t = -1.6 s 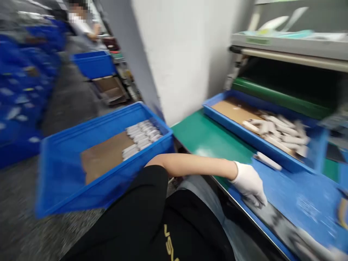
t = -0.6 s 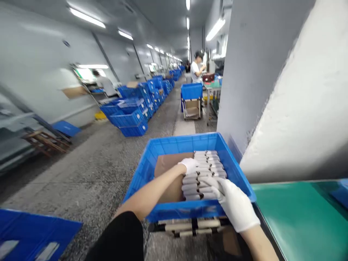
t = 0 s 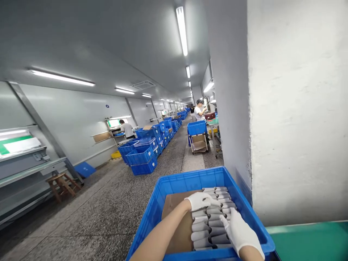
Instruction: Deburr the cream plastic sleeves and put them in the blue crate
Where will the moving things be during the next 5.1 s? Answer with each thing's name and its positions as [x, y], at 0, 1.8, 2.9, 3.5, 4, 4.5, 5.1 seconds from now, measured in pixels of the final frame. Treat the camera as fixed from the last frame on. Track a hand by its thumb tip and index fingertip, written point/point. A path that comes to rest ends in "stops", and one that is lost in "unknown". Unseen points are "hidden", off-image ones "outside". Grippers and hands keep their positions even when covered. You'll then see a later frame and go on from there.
cream plastic sleeve: [214, 203] [205, 208] hidden hidden hidden hidden hidden
left hand: [211, 209]/[212, 204] [207, 213]/[205, 207] outside unknown

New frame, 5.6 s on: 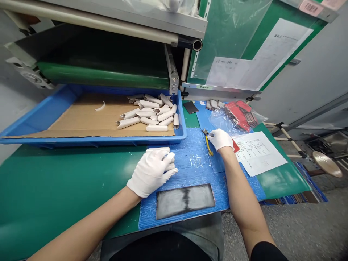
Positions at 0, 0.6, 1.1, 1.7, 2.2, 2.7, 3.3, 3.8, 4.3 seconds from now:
yellow-handled cutting pliers: [207, 137] [207, 135] [205, 133] [217, 106] [183, 107] [169, 132] [183, 144] stops
left hand: [175, 168]/[173, 160] [212, 148]/[207, 143] [208, 142]/[203, 138] [209, 114]/[205, 114] [170, 120]/[171, 125] [164, 143]/[160, 154] [176, 151]/[171, 163] [176, 154]/[171, 166] [175, 156]/[172, 166]
right hand: [209, 136]/[209, 138] [206, 136]/[210, 134] [206, 134]/[210, 133] [220, 125]/[218, 127] [194, 139]/[201, 140] [177, 154]/[177, 150] [183, 148]/[187, 148] [186, 149]/[188, 148] [186, 149]/[189, 146]

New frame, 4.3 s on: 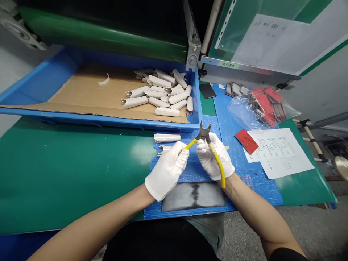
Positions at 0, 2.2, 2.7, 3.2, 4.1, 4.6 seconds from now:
yellow-handled cutting pliers: [204, 136] [186, 145] [190, 151] [195, 157] [186, 154] [185, 151]
right hand: [206, 143]/[206, 137] [188, 143]/[185, 142] unknown

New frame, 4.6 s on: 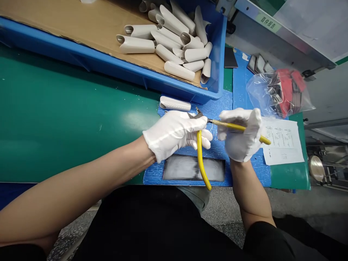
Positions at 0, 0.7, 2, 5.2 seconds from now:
left hand: [209, 120]/[205, 126] [203, 121]/[203, 127] [207, 126]/[203, 128] [196, 120]/[207, 126]
right hand: [261, 110]/[222, 119] [254, 119]/[220, 127] [247, 107]/[220, 124] unknown

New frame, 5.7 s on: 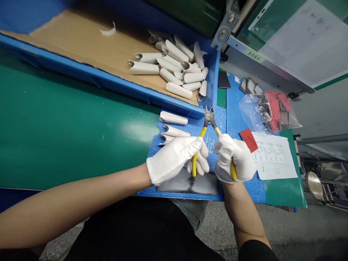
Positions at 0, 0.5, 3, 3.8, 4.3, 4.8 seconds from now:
yellow-handled cutting pliers: [209, 120] [200, 110] [238, 108] [188, 125] [191, 127] [183, 130]
pair of cream plastic sleeves: hidden hidden [156, 66] [165, 118] [168, 116] [167, 115]
left hand: [210, 137]/[206, 157] [209, 129]/[204, 138] [155, 76]/[152, 63] [174, 115]/[177, 102] [174, 111]/[174, 100] [178, 112]/[173, 98]
right hand: [213, 144]/[211, 147] [182, 145]/[207, 114] [229, 113]/[225, 113] [200, 131]/[200, 110] [198, 140]/[198, 116] [196, 138]/[191, 118]

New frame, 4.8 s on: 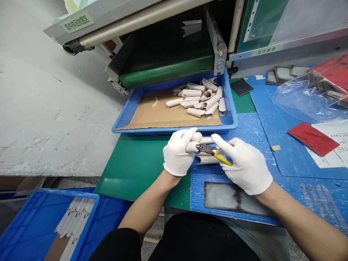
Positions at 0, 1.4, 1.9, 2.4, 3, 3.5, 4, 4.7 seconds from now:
yellow-handled cutting pliers: [209, 150] [251, 124] stops
pair of cream plastic sleeves: [194, 143] [218, 168] [226, 148] [218, 150] [218, 152] [217, 149] [215, 147] [215, 150]
right hand: [224, 153]/[212, 138] [207, 180]/[206, 172] [219, 153]/[226, 146] [226, 148]/[211, 145] [228, 159]/[212, 149] [220, 156]/[211, 151] [223, 146]/[227, 154] [221, 149]/[222, 156]

